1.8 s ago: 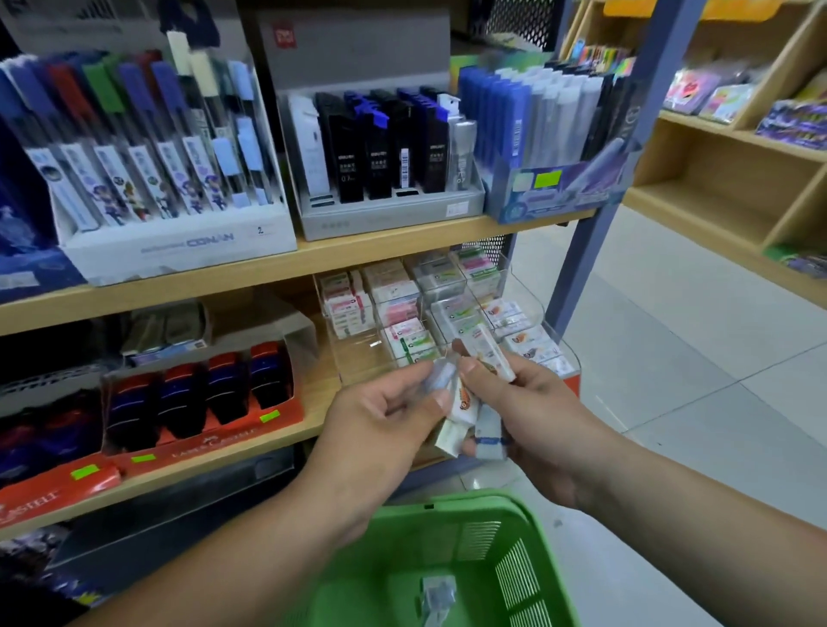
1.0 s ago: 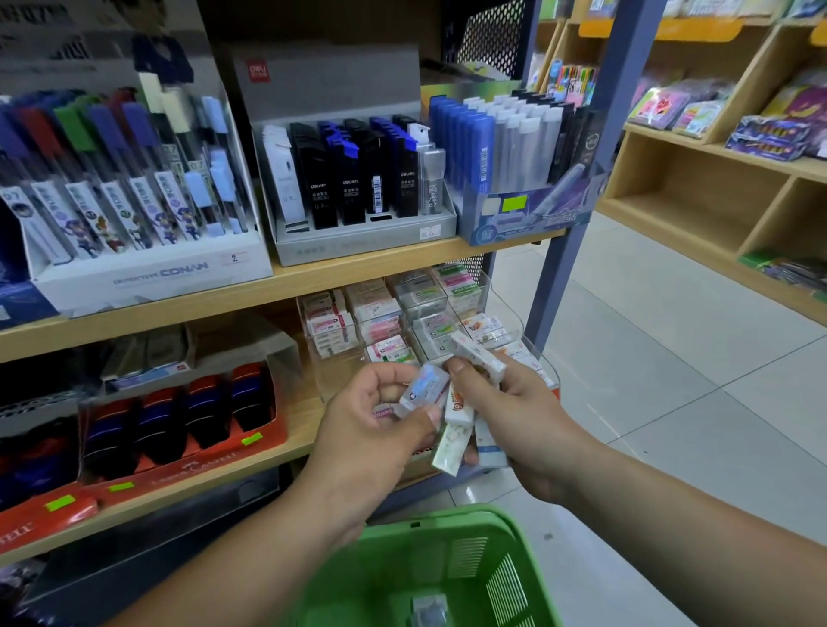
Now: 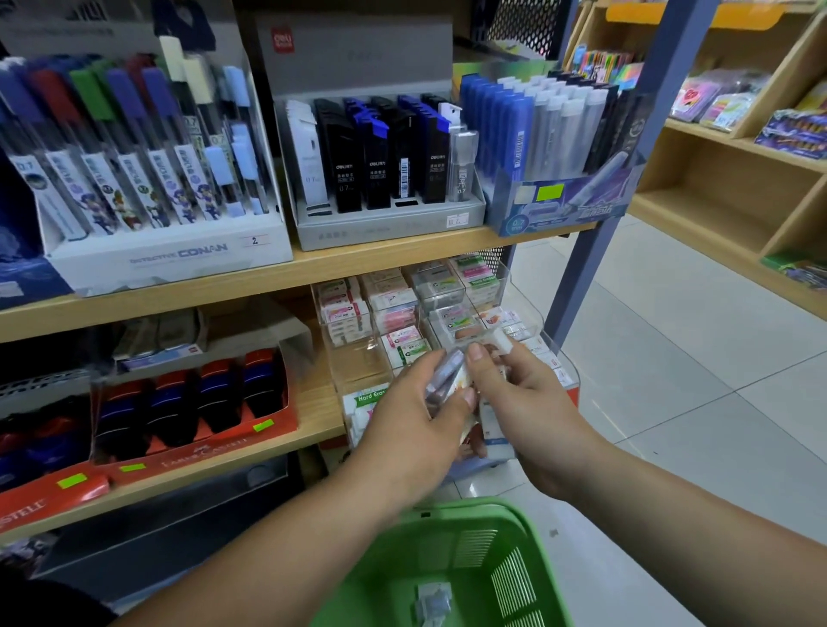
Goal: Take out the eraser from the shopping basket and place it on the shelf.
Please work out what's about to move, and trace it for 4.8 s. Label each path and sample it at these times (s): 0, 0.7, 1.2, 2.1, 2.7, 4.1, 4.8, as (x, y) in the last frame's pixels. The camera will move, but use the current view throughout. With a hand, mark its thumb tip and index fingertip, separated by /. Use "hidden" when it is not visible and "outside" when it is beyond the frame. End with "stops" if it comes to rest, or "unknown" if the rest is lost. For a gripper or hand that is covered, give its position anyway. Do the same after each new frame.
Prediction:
translucent blue-grey eraser: (445, 375) (429, 361) (441, 337) (442, 331) (446, 316) (467, 321) hidden
white eraser with orange picture: (456, 388) (455, 366) (469, 342) (463, 340) (474, 323) (521, 326) (527, 319)
white eraser with brown picture: (492, 343) (539, 337) (540, 304) (507, 315) hidden hidden hidden
pale green eraser: hidden hidden hidden hidden (478, 355) (483, 366) (498, 357)
white eraser with blue stripe: (495, 428) (556, 402) hidden hidden (519, 423) (537, 399) (543, 386)
left hand: (473, 382)/(475, 346) (458, 369)/(439, 322) (464, 349)/(451, 307) (460, 353)/(454, 310) (464, 329)/(467, 295) (462, 339)/(486, 329) (421, 301)/(433, 292)
right hand: (470, 347)/(452, 351) (515, 337)/(531, 345) (512, 320)/(517, 300) (510, 319)/(492, 307) (448, 358)/(455, 328) (495, 328)/(501, 324) (506, 320)/(514, 323)

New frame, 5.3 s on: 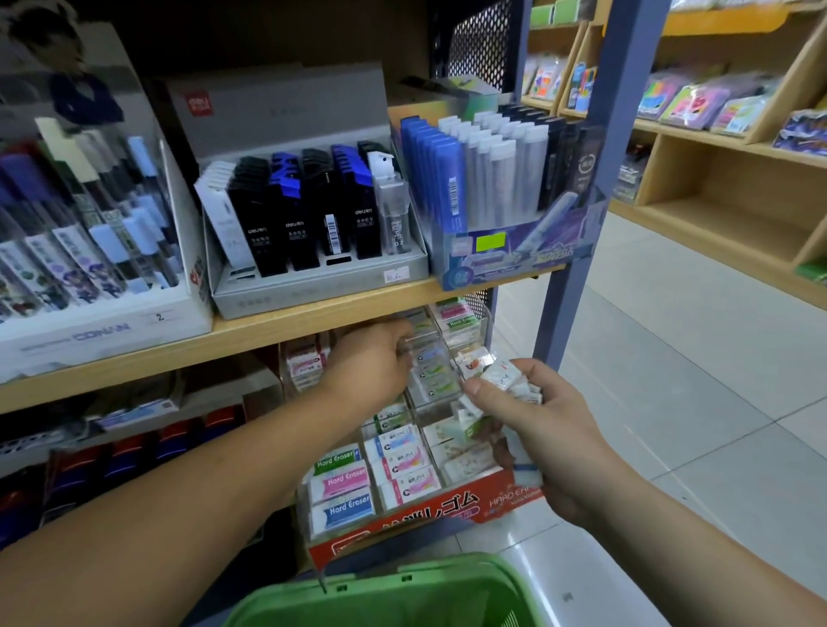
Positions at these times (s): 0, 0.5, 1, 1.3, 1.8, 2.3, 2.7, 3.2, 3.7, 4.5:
white eraser with orange picture: (499, 376) (464, 383) (395, 382) (416, 384) (466, 351) hidden hidden hidden hidden hidden
pale green eraser: (470, 412) (432, 431) (424, 433) (480, 420) (509, 419) (509, 416) (495, 413) (477, 416) (493, 407) (497, 409)
white eraser with blue stripe: (521, 459) (498, 466) (488, 467) (538, 457) (569, 466) (560, 454) (548, 452) (531, 452) (547, 448) (554, 452)
white eraser with orange fruit print: hidden hidden (432, 417) (486, 405) (507, 398) (509, 398) (490, 389) (461, 387) (441, 361) (473, 349)
pink and white Hard Eraser: hidden (495, 397) (459, 398) (518, 388) (549, 389) (540, 383) (528, 377) (519, 380) (532, 379) (537, 380)
left hand: (409, 351)/(420, 339) (441, 407)/(447, 392) (379, 406)/(394, 387) (403, 398)/(399, 378) (467, 335)/(463, 337) (496, 360)/(500, 373) (485, 411)/(485, 387) (440, 403)/(444, 382) (446, 375)/(442, 351) (473, 334)/(453, 341)
right hand: (474, 379)/(483, 376) (448, 400)/(452, 388) (436, 404)/(446, 389) (491, 389)/(507, 378) (525, 385)/(540, 378) (526, 388)/(530, 374) (511, 391)/(519, 369) (497, 390)/(504, 372) (512, 383)/(517, 377) (518, 387)/(522, 376)

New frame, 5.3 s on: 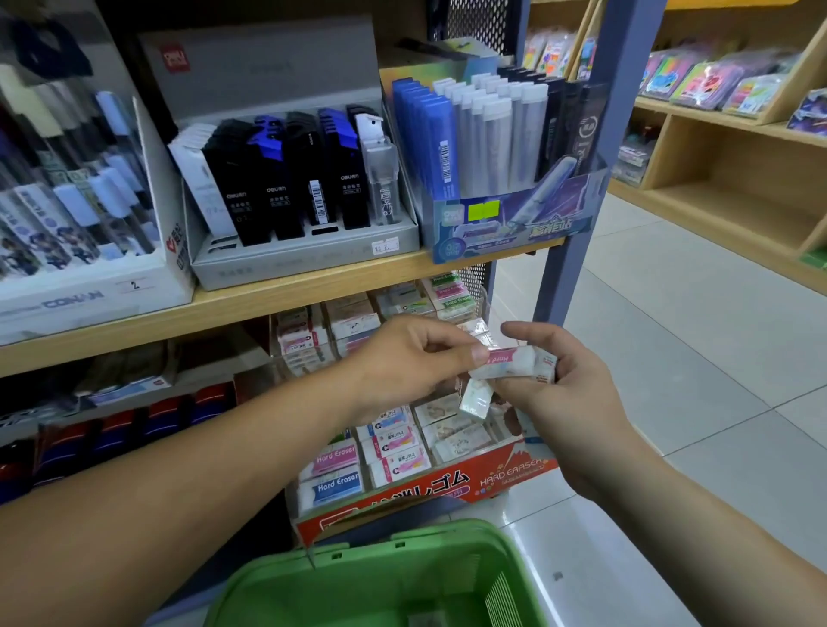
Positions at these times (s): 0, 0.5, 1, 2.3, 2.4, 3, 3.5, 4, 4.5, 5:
pale green eraser: (477, 397) (457, 400) (391, 420) (379, 400) (395, 404) (455, 405) hidden hidden hidden hidden
white eraser with blue stripe: (531, 429) (503, 435) (446, 453) (510, 440) (532, 439) (504, 433) (467, 404) (387, 370) (353, 365) hidden
pink and white Hard Eraser: (503, 361) (414, 359) (306, 412) hidden hidden (315, 431) stops
white eraser with green fruit print: hidden hidden hidden hidden hidden hidden (502, 422) (479, 401) (430, 396) (421, 391)
white eraser with food picture: (545, 366) (509, 373) (443, 386) hidden hidden (529, 384) (518, 385) (509, 385) (465, 379) (465, 378)
left hand: (482, 352)/(487, 355) (397, 378)/(412, 348) (318, 421)/(313, 399) (390, 410)/(387, 377) (391, 408)/(386, 382) (450, 409)/(452, 405) (446, 414)/(461, 408) (375, 380)/(382, 359) (357, 362)/(352, 355) (358, 364)/(368, 369)
right hand: (487, 380)/(497, 341) (467, 383)/(466, 351) (402, 405)/(399, 373) (474, 344)/(472, 374) (498, 357)/(494, 369) (495, 385)/(488, 353) (480, 378)/(475, 356) (477, 407)/(470, 357) (427, 395)/(430, 355) (423, 396)/(430, 361)

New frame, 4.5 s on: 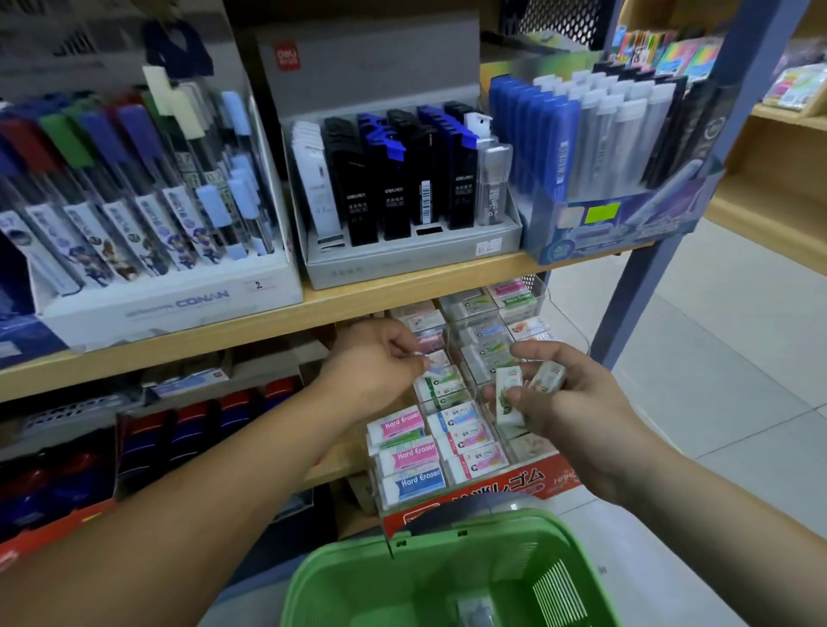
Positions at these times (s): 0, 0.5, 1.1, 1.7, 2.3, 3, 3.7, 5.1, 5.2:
white eraser with green fruit print: (509, 394) (500, 390) (469, 372) (533, 315) (544, 333) hidden hidden hidden hidden
white eraser with food picture: (547, 379) (547, 377) (573, 371) (634, 350) (626, 352) (527, 315) hidden hidden hidden
left hand: (427, 358)/(423, 352) (429, 361)/(437, 366) (478, 355)/(488, 338) (533, 317)/(528, 310) (538, 333)/(540, 328) (530, 312)/(523, 311) (519, 408)/(501, 392) outside outside
right hand: (506, 393)/(508, 354) (504, 395)/(507, 360) (532, 382)/(542, 356) (606, 361)/(621, 342) (622, 337)/(605, 333) (604, 331)/(597, 335) (538, 446)/(535, 438) outside outside/(459, 612)

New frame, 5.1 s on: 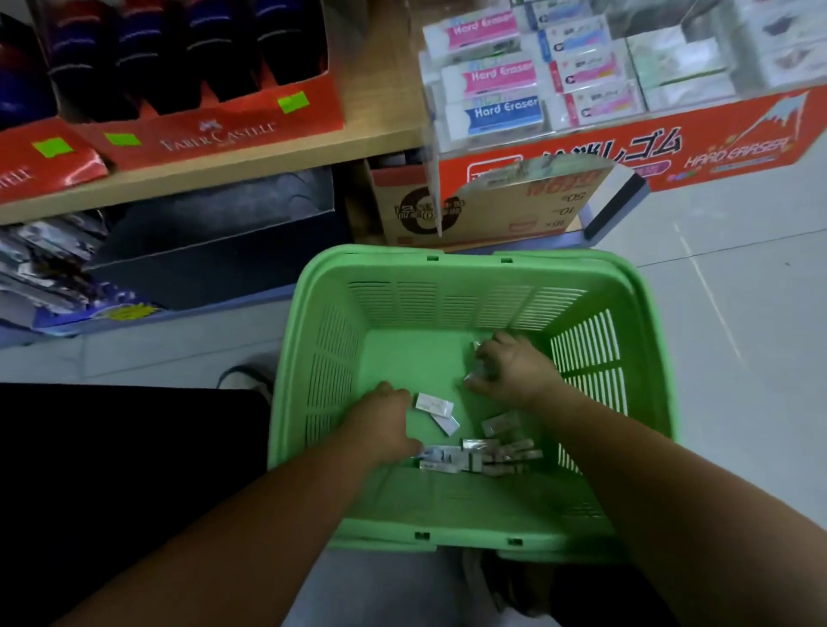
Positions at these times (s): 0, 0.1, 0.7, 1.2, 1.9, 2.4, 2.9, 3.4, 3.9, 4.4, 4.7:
handful of white and blue erasers: (439, 440) (439, 440) (459, 459) (455, 473) (453, 476) (452, 466) (432, 405) (409, 325) (417, 154) outside outside
handful of green and blue erasers: (478, 366) (480, 362) (477, 393) (490, 436) (494, 445) (495, 448) (520, 412) (534, 307) (604, 169) outside outside
green and white eraser: hidden hidden hidden hidden hidden hidden (458, 389) (442, 361) stops
left hand: (423, 448)/(410, 398) (442, 450)/(435, 380) (478, 488)/(462, 453) (484, 492)/(463, 458) (479, 488)/(457, 469) (480, 486)/(455, 450) (463, 422)/(439, 392) (445, 360)/(430, 309) (507, 94)/(513, 117) outside outside
right hand: (465, 384)/(477, 350) (463, 382)/(477, 338) (465, 405)/(474, 359) (474, 438)/(486, 428) (481, 480)/(495, 436) (484, 488)/(498, 453) (518, 442)/(508, 421) (486, 329)/(490, 301) (483, 154)/(483, 147) outside outside

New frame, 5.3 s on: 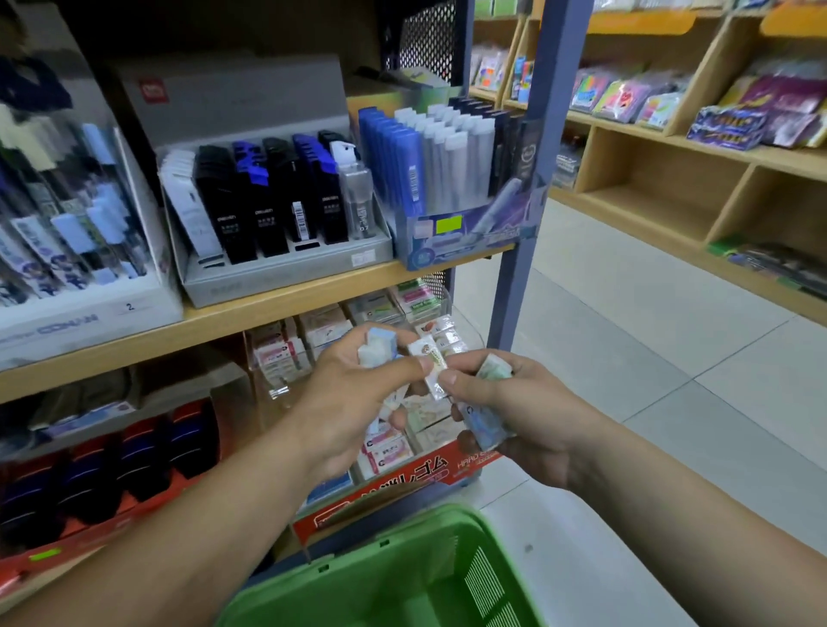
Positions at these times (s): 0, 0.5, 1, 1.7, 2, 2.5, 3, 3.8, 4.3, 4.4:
handful of white and blue erasers: (380, 361) (406, 321) (436, 320) (383, 347) (387, 357) (415, 389) (408, 371) (363, 341) (379, 356) (376, 354)
handful of green and blue erasers: (487, 397) (540, 343) (535, 352) (467, 372) (482, 386) (512, 415) (487, 399) (465, 381) (464, 384) (458, 379)
white eraser with yellow fruit print: (429, 366) (436, 326) hidden hidden hidden hidden hidden hidden hidden hidden
pale green patterned eraser: hidden hidden hidden (408, 383) (428, 370) (422, 404) hidden hidden hidden hidden
left hand: (425, 363)/(416, 350) (435, 337)/(421, 328) (461, 333)/(452, 326) (413, 336)/(407, 353) (421, 372)/(414, 365) (417, 402)/(415, 379) (444, 389)/(435, 387) (383, 347)/(373, 332) (399, 363)/(387, 336) (396, 359)/(380, 330)
right hand: (442, 382)/(442, 379) (489, 337)/(499, 339) (488, 342)/(495, 342) (424, 380)/(427, 379) (439, 375)/(442, 378) (477, 399)/(471, 371) (453, 391)/(450, 369) (435, 363)/(444, 357) (428, 374)/(433, 374) (422, 366)/(426, 359)

